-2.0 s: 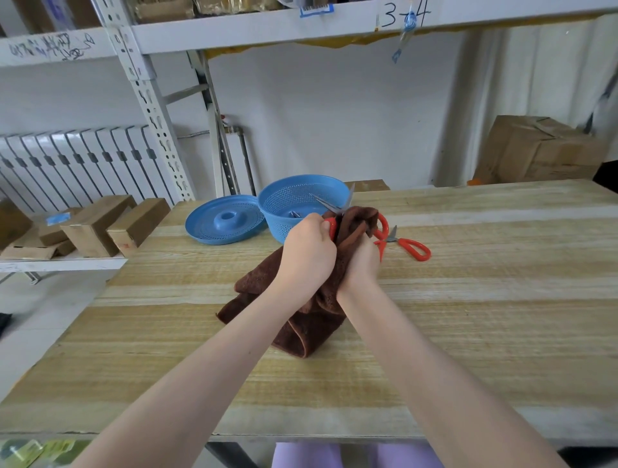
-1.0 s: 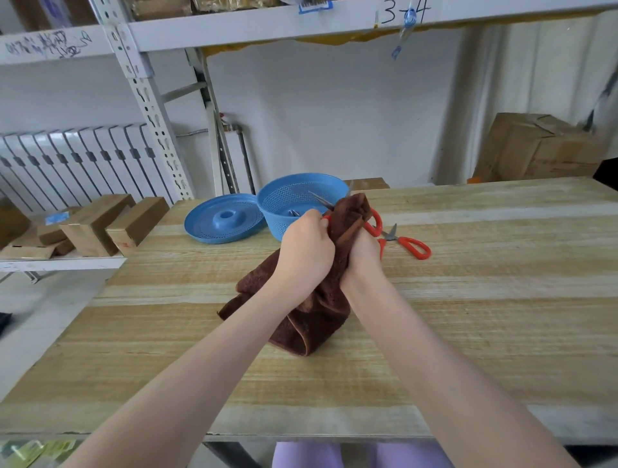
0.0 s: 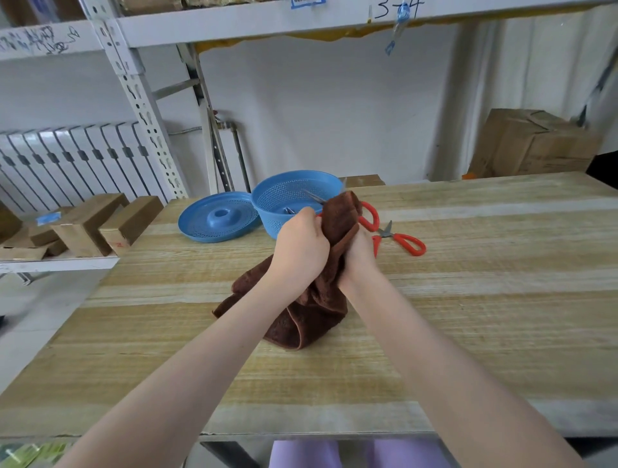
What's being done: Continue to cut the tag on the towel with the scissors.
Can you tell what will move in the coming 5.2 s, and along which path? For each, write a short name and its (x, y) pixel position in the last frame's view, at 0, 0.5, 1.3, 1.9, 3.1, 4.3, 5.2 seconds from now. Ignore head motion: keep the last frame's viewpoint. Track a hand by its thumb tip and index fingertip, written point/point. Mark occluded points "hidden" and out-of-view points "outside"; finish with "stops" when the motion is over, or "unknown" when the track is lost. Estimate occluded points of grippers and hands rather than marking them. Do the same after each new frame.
red-handled scissors: (323, 206) (328, 209) (323, 198) (302, 203) (287, 210) (303, 200) (323, 210)
brown towel: (314, 290) (313, 291) (312, 289) (302, 289) (303, 289) (315, 268) (316, 277)
left hand: (313, 215)/(316, 233) (313, 211)/(314, 227) (307, 214)/(313, 226) (274, 207)/(290, 220) (273, 219)/(293, 225) (288, 208)/(307, 214) (314, 219)/(321, 241)
right hand: (338, 215)/(321, 214) (346, 216)/(329, 216) (327, 209)/(321, 211) (346, 247)/(334, 244) (366, 243)/(388, 249) (353, 231)/(326, 213) (324, 208)/(319, 207)

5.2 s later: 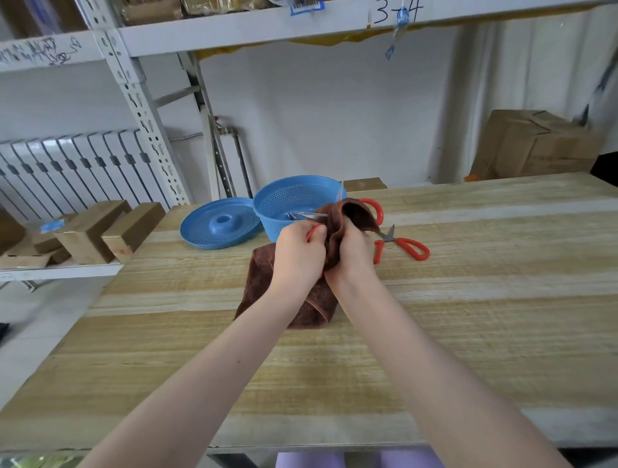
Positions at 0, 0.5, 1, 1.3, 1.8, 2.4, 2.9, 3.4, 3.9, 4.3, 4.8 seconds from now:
red-handled scissors: (325, 217) (333, 211) (337, 210) (343, 215) (339, 216) (336, 202) (300, 220) (308, 237) (319, 247) (328, 256) (329, 256)
brown towel: (319, 285) (325, 287) (328, 288) (323, 286) (325, 300) (324, 294) (324, 278) (307, 285) (310, 289) (320, 293) (324, 294)
left hand: (316, 226)/(324, 248) (318, 226)/(328, 241) (321, 225)/(331, 238) (322, 218)/(328, 240) (327, 216)/(333, 234) (319, 209)/(325, 228) (273, 216)/(288, 231) (299, 238)/(299, 254) (315, 244)/(302, 255) (340, 268)/(297, 258) (335, 254)/(309, 272)
right hand: (326, 214)/(321, 214) (326, 220)/(328, 216) (328, 219)/(330, 214) (339, 224)/(340, 219) (341, 217)/(335, 219) (334, 214)/(331, 214) (384, 207)/(374, 212) (310, 233)/(312, 250) (341, 246)/(331, 250) (338, 242)/(337, 252) (330, 244)/(323, 253)

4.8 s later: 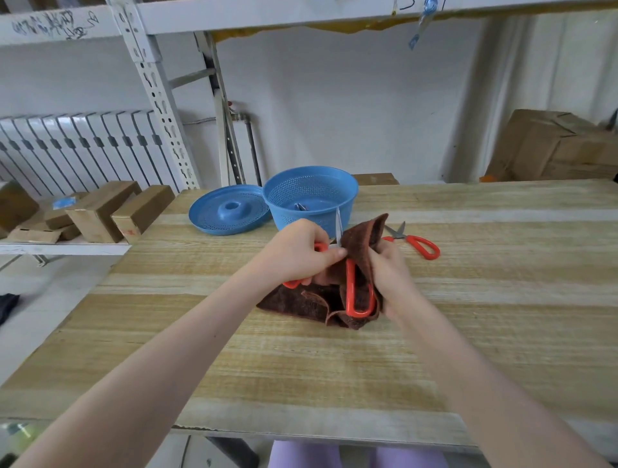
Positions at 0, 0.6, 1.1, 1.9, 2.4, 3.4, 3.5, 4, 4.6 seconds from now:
red-handled scissors: (339, 249) (347, 248) (345, 245) (338, 240) (348, 240) (353, 246) (354, 244) (351, 241) (347, 236)
brown towel: (331, 287) (342, 287) (340, 284) (337, 288) (330, 284) (342, 291) (344, 290) (342, 289) (339, 288)
left hand: (344, 247)/(318, 264) (355, 245)/(324, 260) (350, 242)/(320, 258) (341, 229)/(304, 243) (351, 236)/(311, 246) (357, 244)/(326, 259) (360, 242)/(327, 257) (357, 237)/(325, 254) (353, 232)/(322, 249)
right hand: (340, 237)/(333, 245) (353, 244)/(348, 249) (349, 238)/(344, 243) (381, 274)/(369, 255) (382, 257)/(352, 235) (359, 230)/(350, 243) (363, 224)/(355, 240) (355, 231)/(348, 242) (353, 226)/(344, 239)

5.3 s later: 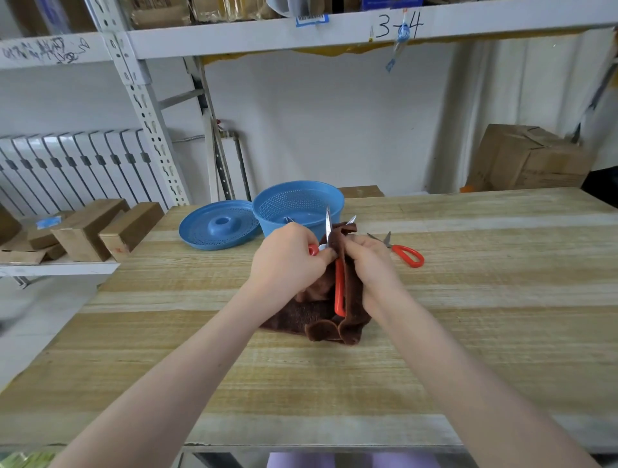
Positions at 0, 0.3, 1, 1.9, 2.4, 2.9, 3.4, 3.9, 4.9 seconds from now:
left hand: (333, 245)/(306, 263) (330, 243)/(305, 259) (329, 246)/(303, 262) (331, 244)/(299, 261) (331, 238)/(299, 257) (326, 240)/(302, 259) (323, 243)/(300, 262) (321, 239)/(299, 257) (332, 246)/(303, 263)
right hand: (330, 239)/(321, 248) (328, 236)/(319, 241) (327, 234)/(318, 252) (329, 242)/(319, 248) (328, 234)/(320, 242) (325, 231)/(325, 238) (320, 238)/(325, 244) (322, 232)/(322, 233) (332, 236)/(323, 239)

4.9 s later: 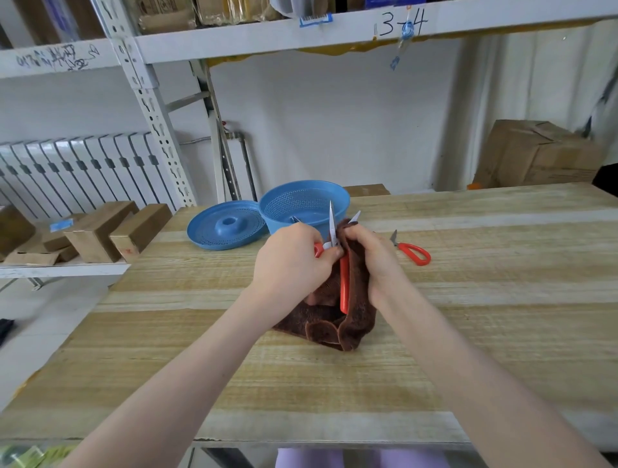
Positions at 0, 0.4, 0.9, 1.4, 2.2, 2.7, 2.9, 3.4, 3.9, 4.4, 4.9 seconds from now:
red-handled scissors: (334, 246) (337, 245) (334, 241) (325, 239) (325, 245) (321, 252) (320, 251) (319, 250) (319, 251) (316, 244) (318, 244)
left hand: (339, 244)/(310, 260) (341, 240)/(313, 259) (340, 237)/(311, 257) (331, 238)/(306, 254) (332, 243)/(299, 261) (330, 248)/(300, 268) (329, 247)/(297, 267) (326, 248)/(295, 265) (323, 250)/(293, 264) (316, 243)/(290, 260) (321, 242)/(296, 260)
right hand: (338, 233)/(330, 237) (339, 232)/(333, 238) (341, 223)/(335, 232) (329, 230)/(325, 240) (340, 241)/(322, 245) (324, 241)/(317, 254) (326, 240)/(321, 252) (325, 241)/(320, 250) (324, 241)/(318, 252) (324, 234)/(319, 239) (321, 239)/(315, 243)

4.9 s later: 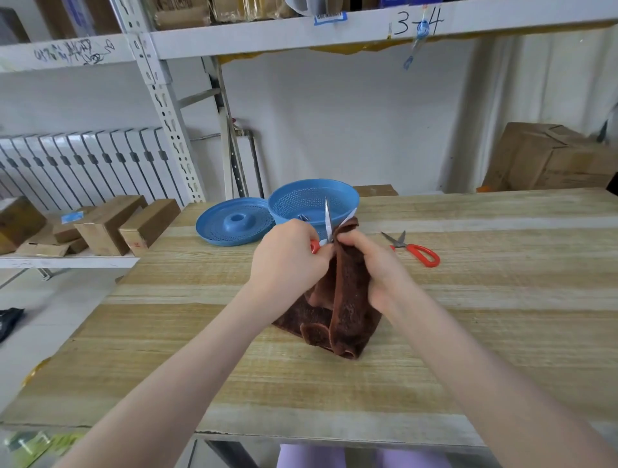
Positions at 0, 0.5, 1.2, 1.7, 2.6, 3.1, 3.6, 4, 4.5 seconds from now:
red-handled scissors: (328, 242) (331, 237) (327, 246) (325, 241) (324, 234) (320, 235) (316, 235) (323, 241) (326, 247)
left hand: (331, 240)/(306, 258) (333, 234)/(307, 252) (328, 245)/(302, 262) (327, 236)/(304, 256) (324, 233)/(300, 251) (322, 233)/(296, 250) (325, 229)/(290, 250) (324, 239)/(299, 257) (327, 245)/(296, 257)
right hand: (331, 238)/(325, 242) (341, 222)/(338, 230) (334, 234)/(333, 241) (328, 238)/(327, 245) (329, 224)/(328, 234) (324, 231)/(321, 240) (363, 220)/(341, 220) (332, 232)/(328, 235) (337, 230)/(334, 239)

